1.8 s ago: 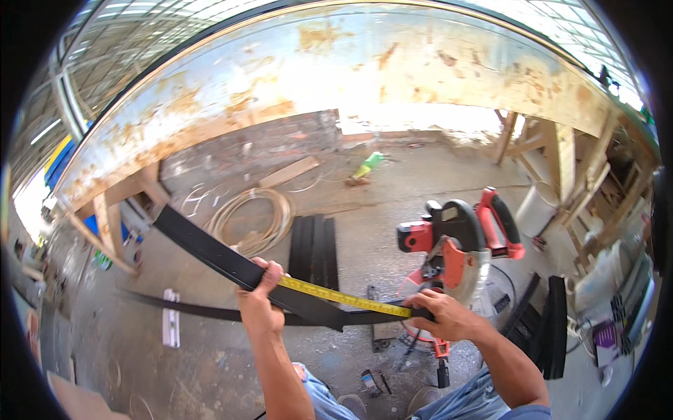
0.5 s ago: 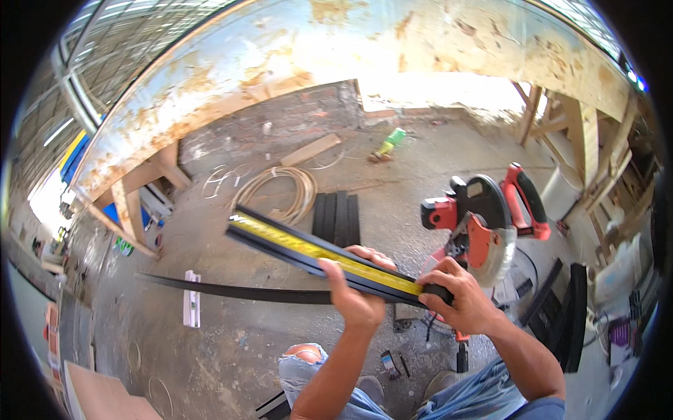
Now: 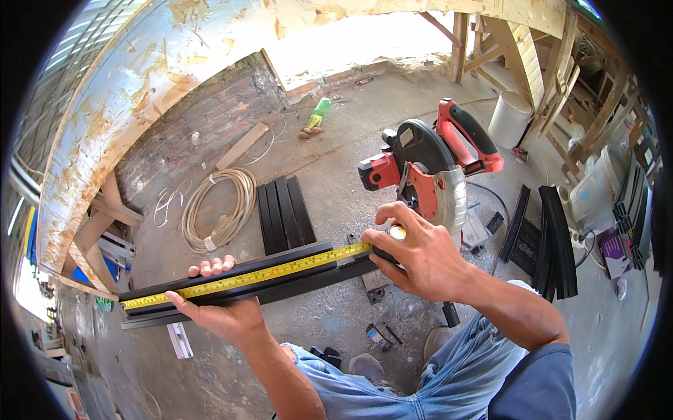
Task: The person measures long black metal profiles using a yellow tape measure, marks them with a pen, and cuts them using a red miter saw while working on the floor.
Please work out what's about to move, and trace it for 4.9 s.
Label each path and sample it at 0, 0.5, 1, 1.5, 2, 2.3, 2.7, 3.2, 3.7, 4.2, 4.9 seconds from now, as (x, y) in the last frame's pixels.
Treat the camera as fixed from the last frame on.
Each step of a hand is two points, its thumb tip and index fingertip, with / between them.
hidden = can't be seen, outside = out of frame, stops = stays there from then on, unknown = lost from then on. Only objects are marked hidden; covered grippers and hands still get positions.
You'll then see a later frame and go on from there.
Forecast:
short black metal profile: (231, 280) (232, 275) (231, 274) (232, 274) (231, 274) (233, 279) (221, 281) (224, 282) (223, 284) (297, 276) (359, 268)
yellow tape measure: (389, 244) (389, 237) (391, 237) (390, 237) (389, 237) (389, 231) (434, 220) hidden hidden hidden (404, 339)
long black metal profile: (289, 289) (289, 289) (289, 289) (289, 289) (289, 289) (289, 289) (289, 289) (289, 289) (313, 286) (307, 334) (300, 330)
left hand: (169, 289)/(197, 273) (166, 291)/(192, 276) (166, 290)/(191, 277) (165, 289)/(192, 275) (166, 289)/(194, 273) (166, 291)/(194, 275) (164, 296)/(186, 281) (172, 292)/(187, 281) (170, 296)/(182, 280) (265, 266)/(267, 267) (350, 267)/(348, 273)
right hand: (381, 257)/(373, 236) (377, 257)/(367, 236) (376, 257)/(367, 236) (375, 257)/(366, 237) (374, 257)/(365, 236) (375, 244)/(371, 223) (420, 234)/(412, 212) (393, 346)/(388, 332) (348, 277)/(343, 267) (361, 336)/(359, 328) (405, 256)/(399, 266)

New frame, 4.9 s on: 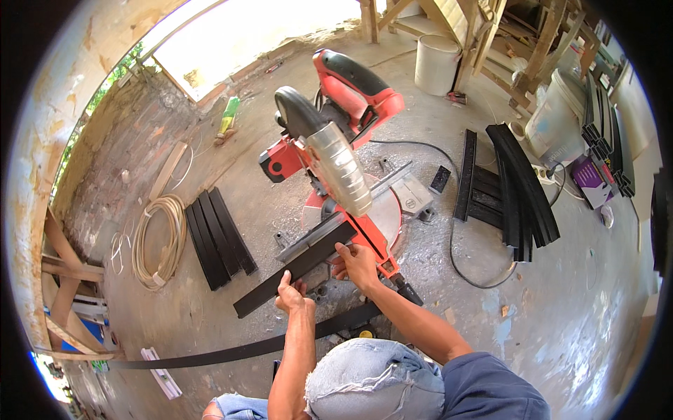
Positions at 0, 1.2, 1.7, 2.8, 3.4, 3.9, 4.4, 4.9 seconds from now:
red miter saw: (331, 168) (331, 168) (340, 161) (351, 202) stops
left hand: (286, 270)/(287, 276) (336, 252)/(330, 239) (342, 246)/(336, 237) (349, 244)/(343, 237) unknown
right hand: (339, 244)/(338, 256) (361, 227)/(367, 235) (328, 64)/(347, 52) (433, 196)/(435, 178) (443, 134)/(421, 165) (446, 140)/(423, 167) (442, 136)/(420, 165) (440, 135)/(420, 165)

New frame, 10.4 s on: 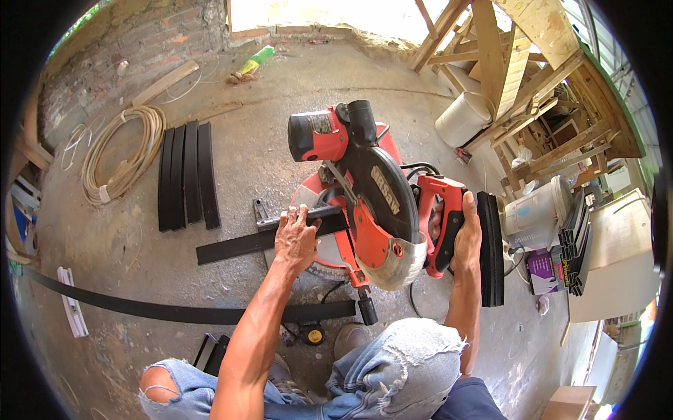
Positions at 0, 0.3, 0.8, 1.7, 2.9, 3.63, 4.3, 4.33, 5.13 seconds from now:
right hand: (474, 192)/(441, 203) (474, 192)/(439, 201) (473, 190)/(439, 201) (475, 186)/(442, 199) (473, 162)/(444, 186) (470, 165)/(444, 186) (470, 167)/(443, 190) stops

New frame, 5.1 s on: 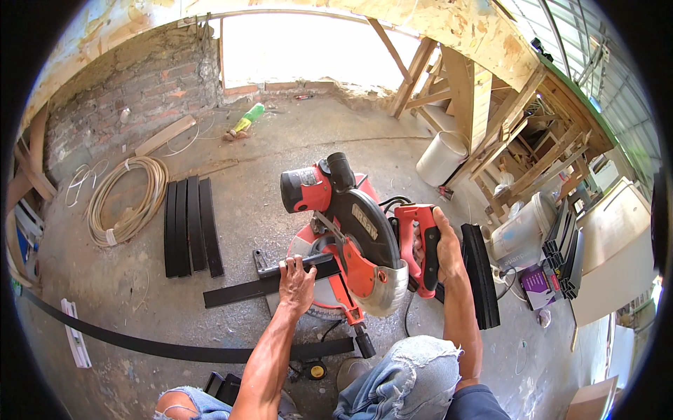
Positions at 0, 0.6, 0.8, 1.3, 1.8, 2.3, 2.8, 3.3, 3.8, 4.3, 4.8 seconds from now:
right hand: (440, 206)/(418, 230) (441, 207)/(418, 232) (441, 208)/(417, 232) (439, 209)/(418, 231) (438, 209)/(418, 231) (438, 210)/(418, 231) (440, 209)/(416, 234) (440, 211)/(415, 235) (440, 216)/(414, 237) (440, 220)/(414, 240) (439, 226)/(414, 246)

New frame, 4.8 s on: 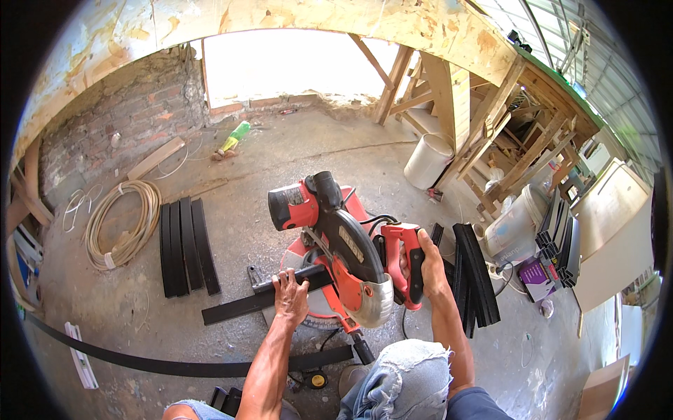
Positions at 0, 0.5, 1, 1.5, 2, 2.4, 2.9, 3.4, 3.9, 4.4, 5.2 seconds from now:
red miter saw: (343, 253) (343, 254) (345, 256) (345, 258) (346, 259) (348, 262) (347, 254) (348, 252) (348, 260) (350, 256) (343, 229)
left hand: (302, 294)/(305, 283) (304, 297)/(304, 282) (304, 298)/(304, 282) (302, 299)/(302, 282) (301, 299)/(300, 282) (300, 298)/(299, 281) (301, 298)/(299, 282) (302, 298)/(301, 280) (301, 299)/(300, 281) (299, 298)/(298, 281) (228, 299)/(224, 316)
right hand: (425, 229)/(402, 250) (425, 234)/(402, 255) (425, 239)/(401, 257) (422, 245)/(398, 261) (422, 252)/(396, 268) (421, 266)/(397, 280) (423, 233)/(399, 256) (423, 219)/(399, 245) (423, 253)/(398, 273) (420, 236)/(397, 258) (405, 149)/(393, 155)

